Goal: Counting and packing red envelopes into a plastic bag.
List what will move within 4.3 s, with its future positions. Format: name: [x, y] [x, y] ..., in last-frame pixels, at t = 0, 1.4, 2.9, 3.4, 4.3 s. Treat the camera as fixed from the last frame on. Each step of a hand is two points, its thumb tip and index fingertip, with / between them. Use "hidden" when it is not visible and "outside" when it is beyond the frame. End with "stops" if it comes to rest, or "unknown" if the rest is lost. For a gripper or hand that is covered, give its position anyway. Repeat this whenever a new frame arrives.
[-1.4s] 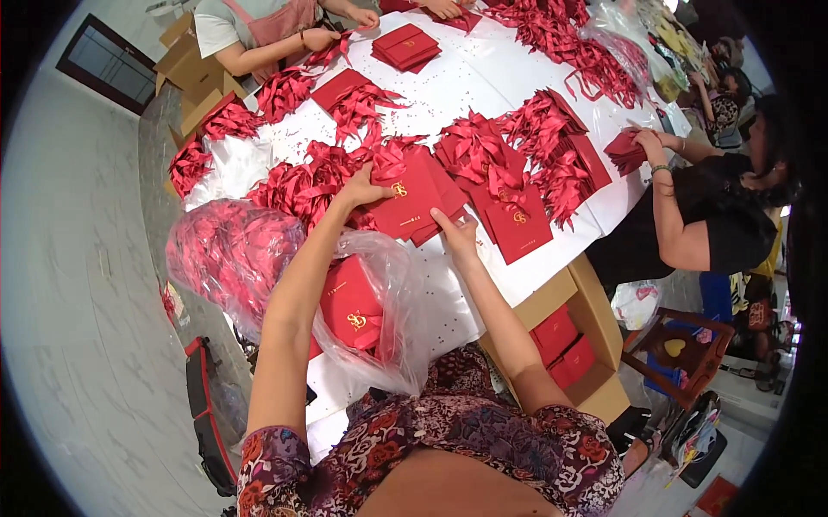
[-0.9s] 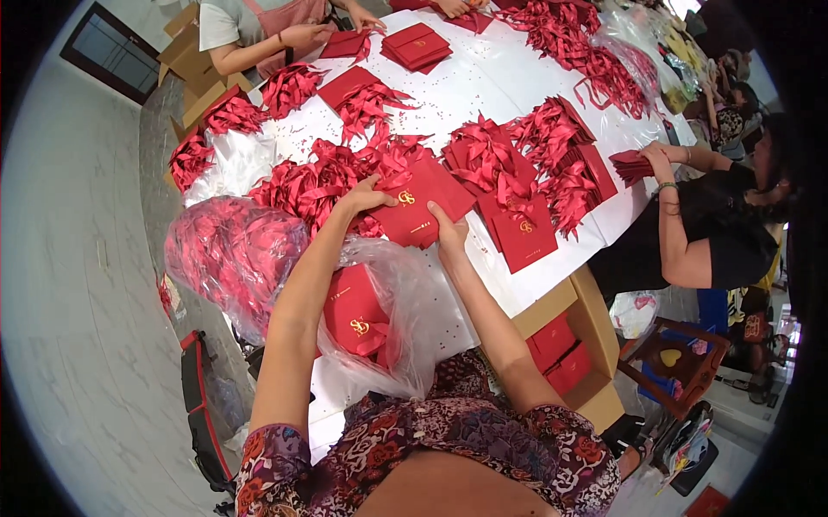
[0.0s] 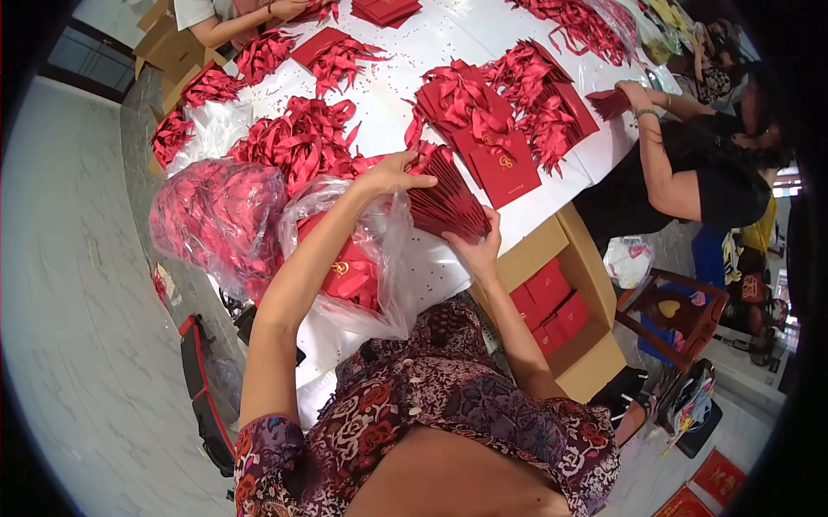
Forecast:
left hand: [433, 185]/[424, 164] [431, 218]/[410, 201] [418, 225]/[410, 188] [404, 232]/[418, 217] [405, 227]/[416, 216]
right hand: [444, 232]/[473, 206] [450, 238]/[474, 212] [451, 255]/[480, 213] [476, 239]/[484, 212] [476, 230]/[482, 213]

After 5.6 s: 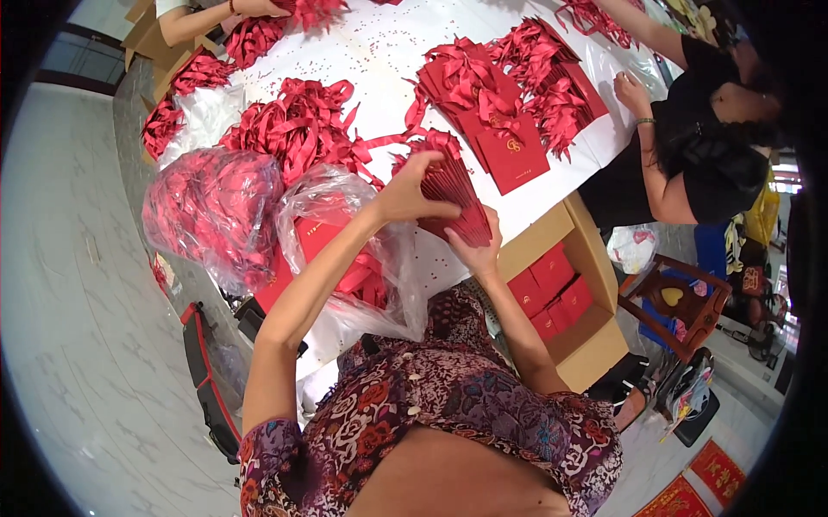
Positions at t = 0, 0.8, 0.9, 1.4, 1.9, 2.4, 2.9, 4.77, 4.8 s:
stack of red ribbon-handled envelopes: [453, 196] [452, 205] [453, 203] [468, 190] [468, 159] [401, 186] [384, 209] [457, 202] [457, 202]
left hand: [450, 215]/[445, 155] [457, 191]/[453, 158] [457, 189]/[453, 157] [452, 178]/[430, 141] [432, 191]/[442, 158] [353, 194]/[379, 178] [331, 210]/[359, 185] [456, 181]/[444, 160] [456, 181]/[444, 162]
right hand: [447, 230]/[474, 205] [443, 231]/[472, 207] [444, 230]/[471, 207] [471, 213]/[490, 198] [475, 200]/[495, 178] [501, 257]/[473, 155] [429, 190]/[423, 132] [484, 198]/[482, 190] [483, 199]/[482, 190]

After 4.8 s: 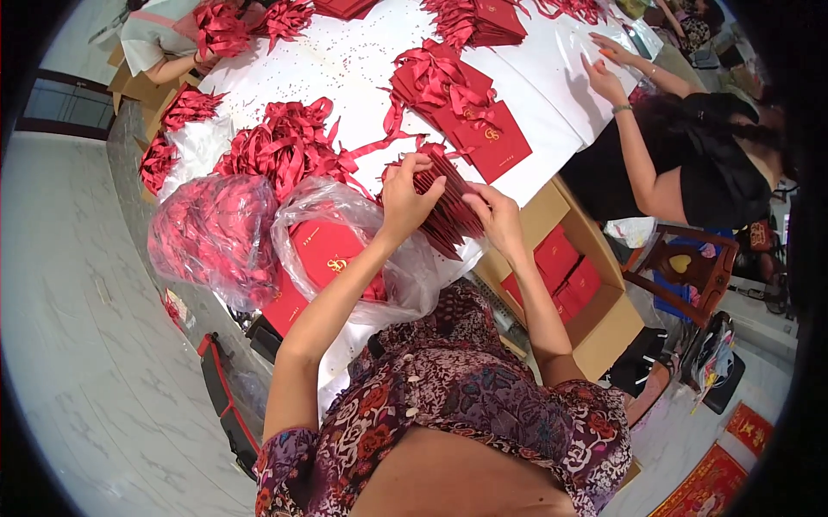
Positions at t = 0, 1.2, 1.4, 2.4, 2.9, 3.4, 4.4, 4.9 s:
stack of red ribbon-handled envelopes: [445, 200] [442, 208] [438, 210] [438, 199] [443, 177] [369, 188] [367, 242] [365, 227]
left hand: [441, 180]/[426, 162] [443, 176]/[433, 162] [443, 175]/[437, 160] [446, 198]/[442, 162] [411, 182]/[383, 148] [353, 203]/[332, 170] [317, 225]/[325, 216] [294, 220]/[310, 211]
right hand: [470, 194]/[469, 186] [472, 193]/[466, 188] [453, 216]/[465, 192] [445, 231]/[465, 203] [461, 195]/[483, 174] [400, 187]/[402, 160] [366, 219]/[355, 208] [366, 202]/[364, 197]

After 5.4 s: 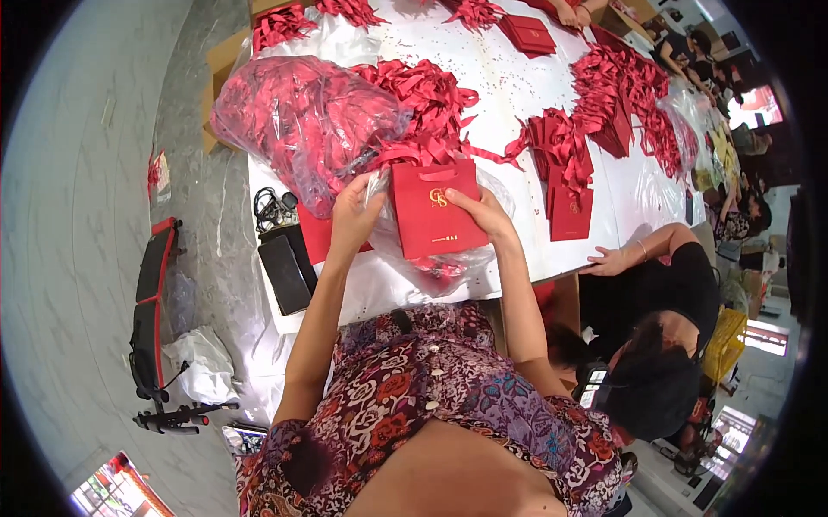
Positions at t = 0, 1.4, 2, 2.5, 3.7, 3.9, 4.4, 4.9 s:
stack of red ribbon-handled envelopes: [436, 207] [429, 211] [430, 206] [425, 204] [429, 206] [421, 198] [424, 190] [427, 197]
clear plastic bag of red envelopes: [435, 239] [424, 239] [446, 236] [438, 228] [444, 215] [432, 197] [438, 190] [452, 202]
left hand: [384, 192]/[386, 178] [435, 247]/[445, 197] [432, 243]/[441, 194] [436, 248]/[446, 201] [438, 245]/[447, 195] [437, 244]/[447, 195] [435, 245]/[445, 200] [418, 246]/[436, 198]
right hand: [449, 191]/[450, 187] [439, 204]/[444, 193] [493, 228]/[503, 216] [447, 151]/[454, 149] [435, 135]/[444, 122] [425, 92]/[425, 102] [467, 198]/[488, 154] [508, 195]/[498, 189]

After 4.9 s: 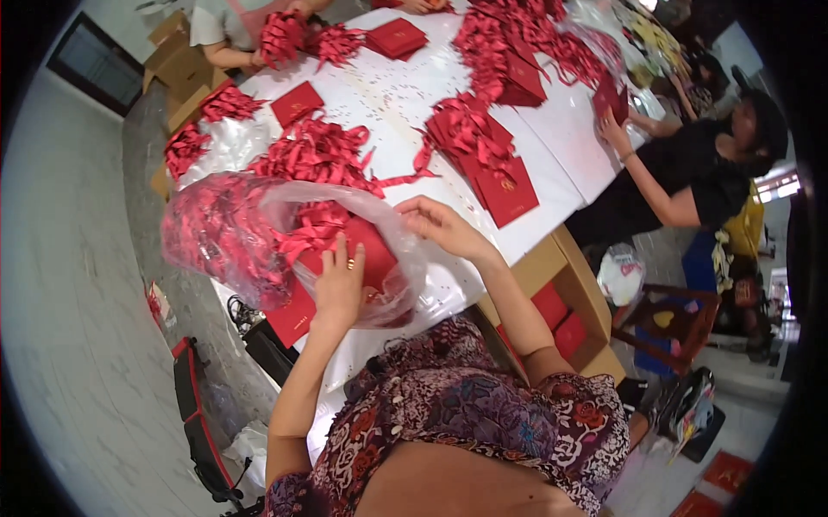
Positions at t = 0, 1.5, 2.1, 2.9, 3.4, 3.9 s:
stack of red ribbon-handled envelopes: [347, 252] [312, 273] [334, 261] [321, 246] [309, 253] [304, 253]
clear plastic bag of red envelopes: [352, 255] [324, 272] [339, 260] [329, 248] [317, 256] [312, 252]
left hand: [365, 294]/[359, 247] [328, 284]/[293, 278] [355, 278]/[336, 261] [333, 260]/[295, 241] [314, 256]/[275, 249] [289, 263]/[257, 254]
right hand: [412, 217]/[403, 214] [359, 274]/[337, 247] [368, 269]/[377, 218] [357, 252]/[374, 197] [355, 250]/[373, 194] [395, 225]/[407, 196]

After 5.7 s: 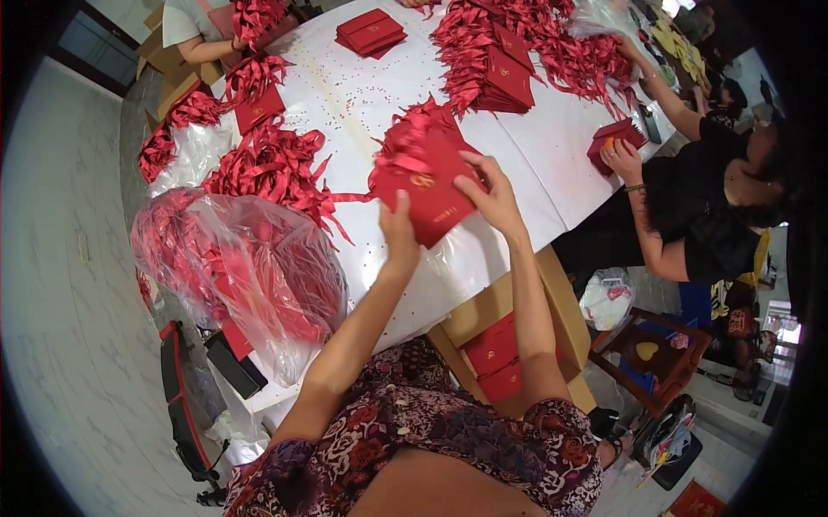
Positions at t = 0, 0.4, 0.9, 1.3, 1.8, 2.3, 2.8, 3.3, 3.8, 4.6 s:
loose pile of red ribbon-handled envelopes: [427, 174] [404, 176] [396, 186] [409, 168] [399, 162] [409, 160] [404, 162] [405, 156] [416, 153] [407, 199]
left hand: [399, 189]/[401, 178] [361, 195]/[373, 183] [364, 217]/[389, 201] [382, 171]/[397, 163] [377, 165]/[371, 157] [378, 162]/[376, 157] [381, 161]/[376, 156] [385, 157]/[379, 151] [414, 152]/[382, 158] [412, 223]/[364, 202]
right hand: [464, 179]/[467, 158] [465, 179]/[486, 155] [427, 153]/[435, 138] [428, 159]/[428, 149] [437, 137]/[451, 128] [420, 111]/[424, 118] [432, 146]/[443, 142] [429, 101]/[424, 107] [447, 135]/[453, 153] [439, 231]/[456, 202]

